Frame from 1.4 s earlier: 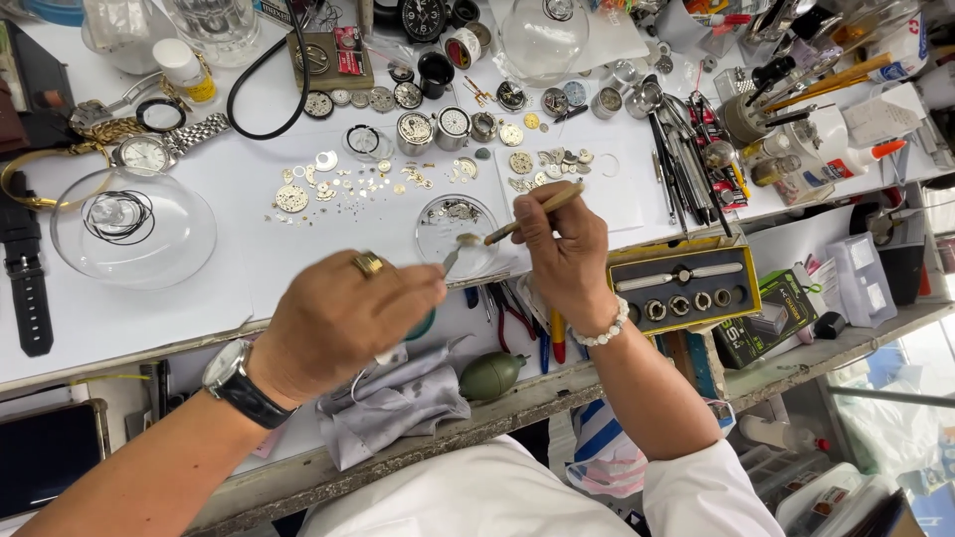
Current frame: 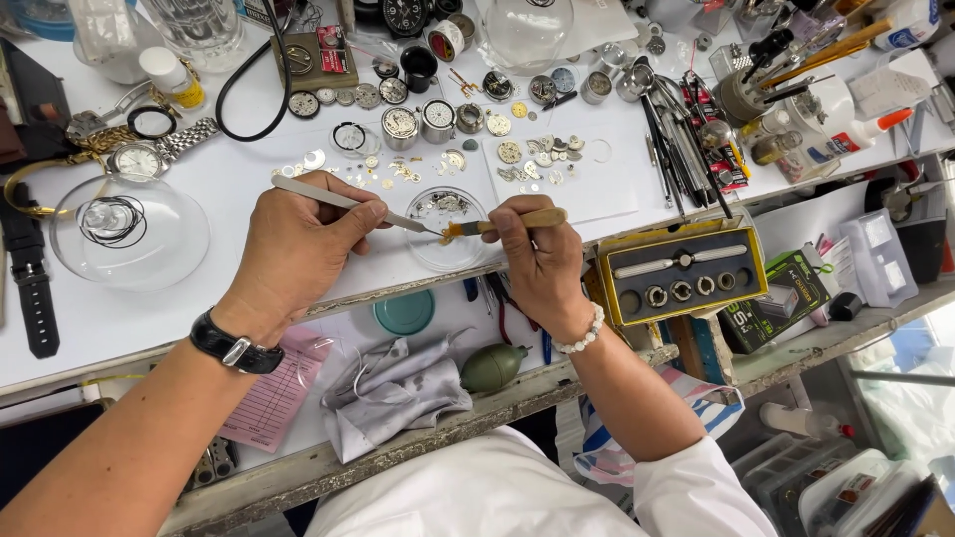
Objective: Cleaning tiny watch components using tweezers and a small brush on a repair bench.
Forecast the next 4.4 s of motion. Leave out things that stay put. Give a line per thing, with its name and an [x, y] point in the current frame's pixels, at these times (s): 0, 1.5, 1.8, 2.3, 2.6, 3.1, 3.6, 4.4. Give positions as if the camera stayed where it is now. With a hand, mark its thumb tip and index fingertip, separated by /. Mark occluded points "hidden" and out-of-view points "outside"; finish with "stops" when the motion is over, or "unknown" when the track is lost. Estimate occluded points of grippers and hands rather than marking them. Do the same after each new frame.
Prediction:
steel tweezers: [355, 206] [602, 85] [589, 80] [373, 186] [396, 294] [417, 294] [423, 291] [360, 218]
small wooden-handled brush: [507, 222] [543, 270] [543, 267] [548, 219] [509, 203] [526, 209] [524, 212] [518, 202]
gold half-moon watch rotor: [446, 236] [630, 151] [621, 149] [601, 148] stops
small silver watch bridge plate: hidden hidden hidden [454, 203] [454, 203] [463, 225] [462, 223] [457, 233]
left hand: [376, 206]/[373, 205] [615, 94]/[611, 91] [606, 88]/[599, 87] [414, 189]/[400, 164] [404, 281]/[415, 279] [411, 291]/[430, 289] [412, 290]/[433, 290] [378, 211]/[374, 216]
right hand: [506, 211]/[491, 219] [555, 274]/[526, 259] [555, 272]/[528, 259] [558, 218]/[540, 207] [514, 195]/[494, 194] [534, 195]/[508, 203] [533, 197]/[508, 212] [505, 190]/[500, 198]

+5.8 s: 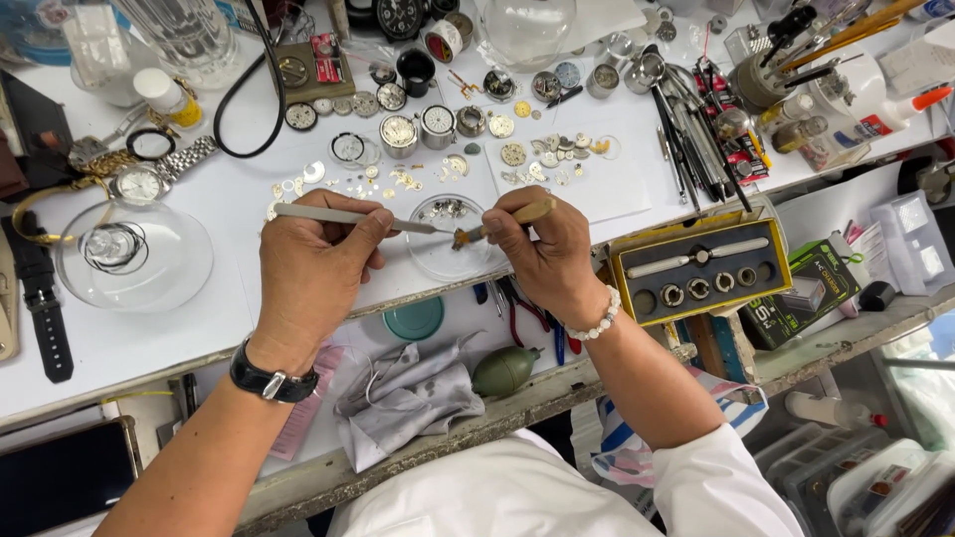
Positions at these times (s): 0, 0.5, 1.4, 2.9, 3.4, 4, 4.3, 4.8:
steel tweezers: [363, 219] [400, 304] [429, 295] [429, 294] [428, 298] [431, 295] [432, 296] [364, 229]
small wooden-handled brush: [504, 222] [512, 211] [500, 203] [491, 194] [495, 199] [484, 201] [497, 209] [513, 227]
left hand: [379, 214]/[378, 214] [421, 293]/[424, 284] [415, 301]/[437, 304] [410, 301]/[432, 309] [412, 299]/[431, 312] [411, 301]/[433, 309] [413, 303]/[437, 310] [386, 226]/[382, 227]
right hand: [494, 208]/[495, 226] [497, 202]/[506, 223] [483, 187]/[488, 203] [473, 180]/[479, 193] [480, 180]/[486, 194] [464, 188]/[467, 203] [479, 194]/[479, 211] [500, 217]/[494, 231]

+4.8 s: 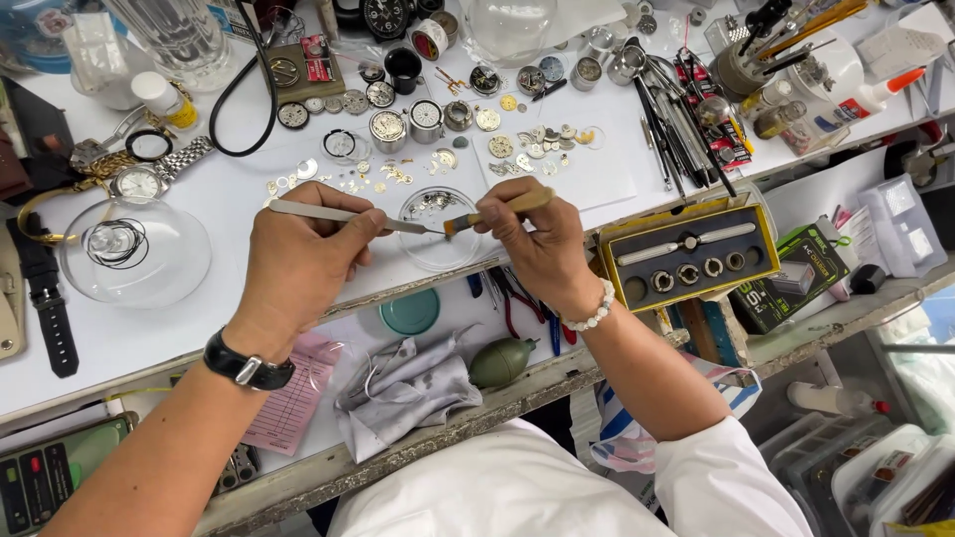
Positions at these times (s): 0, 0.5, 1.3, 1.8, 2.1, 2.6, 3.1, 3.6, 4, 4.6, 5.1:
steel tweezers: [355, 218] [353, 215] [349, 202] [527, 86] [573, 85] [482, 88] [431, 131] [442, 118] [415, 134] [457, 146] [347, 230]
small wooden-handled brush: [498, 212] [498, 213] [525, 231] [525, 253] [539, 247] [530, 252] [522, 256] [519, 255] [527, 244] [524, 247] [511, 219]
small silver watch bridge plate: [448, 233] [449, 233] [452, 212] [591, 123] [634, 133] hidden hidden hidden hidden hidden hidden
left hand: [376, 215]/[373, 215] [378, 213]/[366, 213] [372, 198]/[363, 199] [556, 94]/[548, 89] [595, 95]/[587, 95] [509, 98]/[499, 99] [460, 136]/[449, 145] [462, 128]/[456, 119] [444, 141]/[440, 127] [468, 153]/[463, 145] [385, 237]/[369, 208]
right hand: [485, 202]/[481, 216] [490, 201]/[486, 214] [523, 223]/[510, 231] [516, 254]/[506, 245] [529, 253]/[536, 237] [524, 259]/[524, 245] [519, 258]/[509, 245] [519, 255]/[501, 249] [541, 246]/[511, 240] [538, 248]/[511, 241] [508, 216]/[499, 207]

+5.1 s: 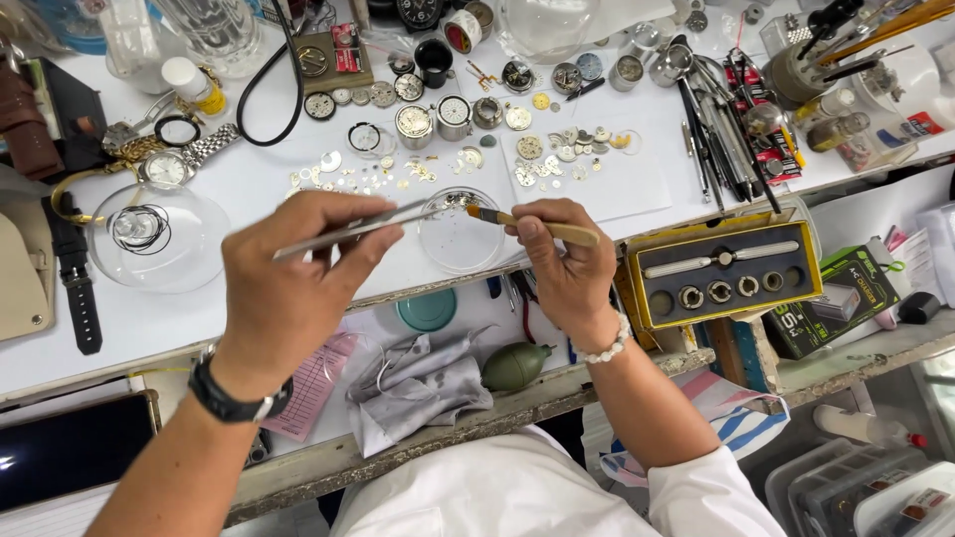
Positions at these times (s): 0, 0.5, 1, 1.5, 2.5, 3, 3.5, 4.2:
steel tweezers: [358, 230] [375, 266] [392, 239] [375, 198] [390, 218] [471, 146] [623, 115] [355, 244]
small wooden-handled brush: [531, 225] [518, 194] [551, 202] [490, 233] [510, 212] [545, 267] [554, 263] [533, 224]
left hand: [397, 239]/[382, 208] [389, 252]/[387, 255] [421, 238]/[408, 241] [410, 200]/[397, 203] [415, 222]/[408, 226] [503, 158]/[490, 154] [633, 128]/[627, 123] [384, 236]/[373, 219]
right hand: [529, 223]/[520, 212] [539, 172]/[525, 179] [562, 197]/[552, 192] [490, 226]/[490, 242] [506, 201]/[513, 212] [564, 276]/[543, 263] [572, 265]/[549, 257] [540, 232]/[531, 214]

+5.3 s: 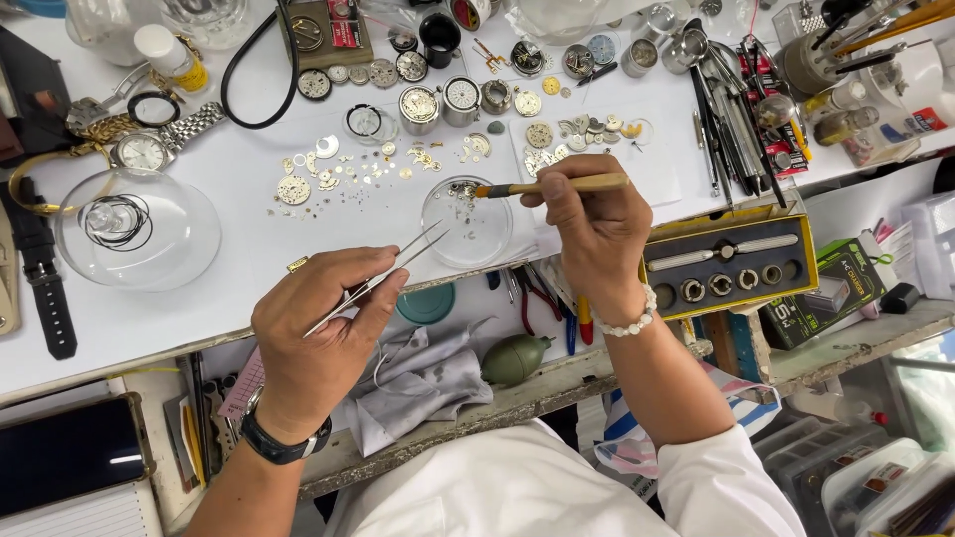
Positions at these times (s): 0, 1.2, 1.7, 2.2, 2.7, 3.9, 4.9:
steel tweezers: [376, 280] [409, 278] [409, 278] [411, 273] [411, 269] [558, 173] [408, 281]
small wooden-handled brush: [548, 186] [526, 226] [523, 219] [530, 225] [537, 227] [572, 263] [549, 221]
left hand: [401, 273]/[386, 263] [430, 266]/[423, 262] [429, 267]/[422, 263] [430, 262]/[424, 258] [430, 256]/[424, 252] [572, 170]/[570, 176] [438, 268]/[426, 260]
right hand: [553, 180]/[551, 181] [520, 223]/[524, 223] [516, 218]/[520, 214] [523, 223]/[526, 223] [536, 225]/[533, 228] [568, 266]/[564, 254] [561, 219]/[541, 213]

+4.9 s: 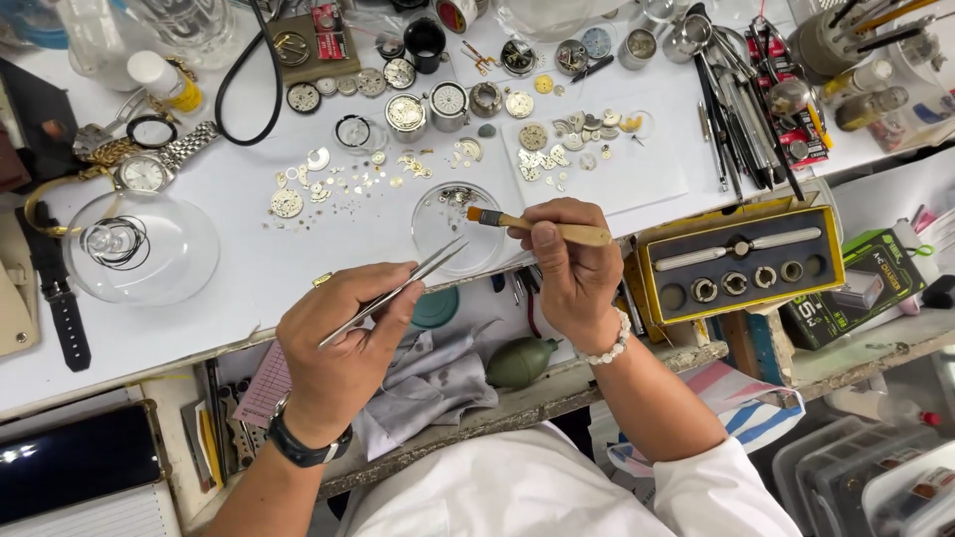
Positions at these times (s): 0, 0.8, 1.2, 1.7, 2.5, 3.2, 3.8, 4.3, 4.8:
small wooden-handled brush: [537, 227] [546, 228] [548, 229] [547, 221] [516, 215] [520, 214] [562, 206] [544, 212] [510, 222]
left hand: [421, 279]/[408, 272] [418, 273]/[404, 270] [415, 276]/[405, 275] [425, 279]/[418, 279] [429, 275]/[421, 278] [426, 276]/[423, 276] [426, 288]/[423, 289] [423, 285]/[414, 280] [421, 283]/[412, 278]
right hand: [549, 225]/[529, 219] [557, 224]/[538, 215] [559, 225]/[541, 215] [549, 211]/[533, 215] [516, 200]/[497, 218] [522, 199]/[499, 215] [571, 190]/[545, 201] [545, 197]/[529, 206] [496, 207]/[497, 210]

